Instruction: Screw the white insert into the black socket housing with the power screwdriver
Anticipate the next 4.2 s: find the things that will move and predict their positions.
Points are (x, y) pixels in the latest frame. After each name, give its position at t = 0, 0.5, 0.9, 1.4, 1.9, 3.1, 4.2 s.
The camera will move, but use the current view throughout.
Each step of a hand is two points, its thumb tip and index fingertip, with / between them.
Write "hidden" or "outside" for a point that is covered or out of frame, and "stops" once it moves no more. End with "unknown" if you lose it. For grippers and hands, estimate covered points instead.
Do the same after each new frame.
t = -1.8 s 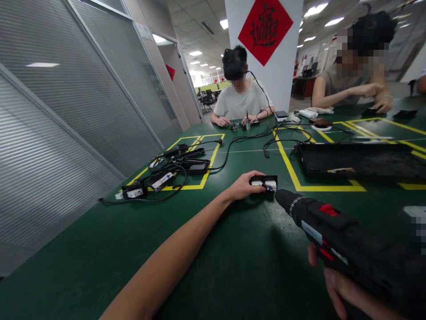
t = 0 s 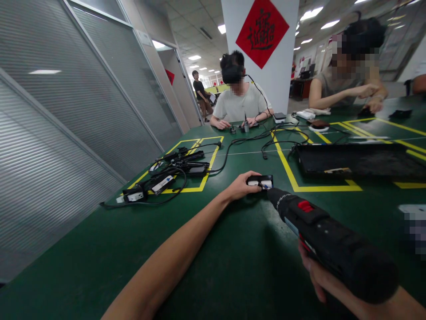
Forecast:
right hand: (299, 258)/(299, 254) (294, 265)/(294, 255) (301, 261)/(300, 233) (301, 260)/(299, 244) (300, 259)/(299, 251) (304, 263)/(315, 279) (301, 257)/(300, 258)

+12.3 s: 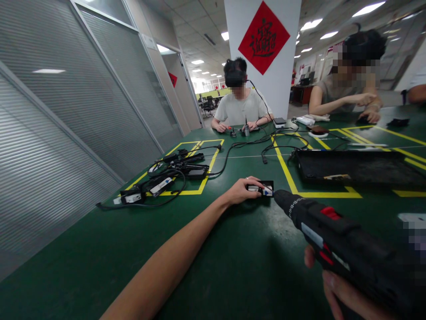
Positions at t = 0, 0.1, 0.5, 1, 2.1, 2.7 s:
left hand: (261, 196)/(265, 189) (261, 196)/(264, 189) (261, 196)/(265, 190) (261, 196)/(265, 188) (262, 195)/(265, 180) (261, 196)/(265, 188)

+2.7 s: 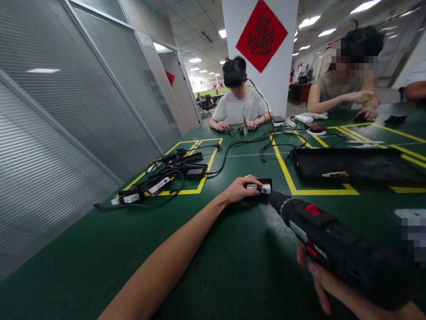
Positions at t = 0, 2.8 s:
right hand: (305, 264)/(303, 272) (307, 265)/(311, 278)

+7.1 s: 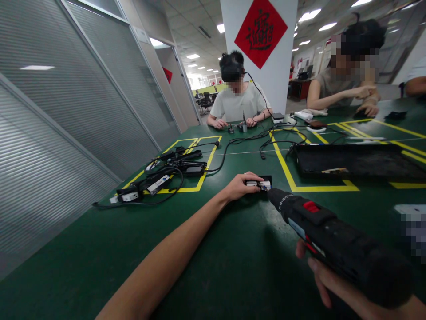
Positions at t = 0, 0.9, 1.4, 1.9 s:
right hand: (307, 274)/(303, 253) (307, 262)/(321, 286) (309, 260)/(312, 277) (306, 260)/(314, 281)

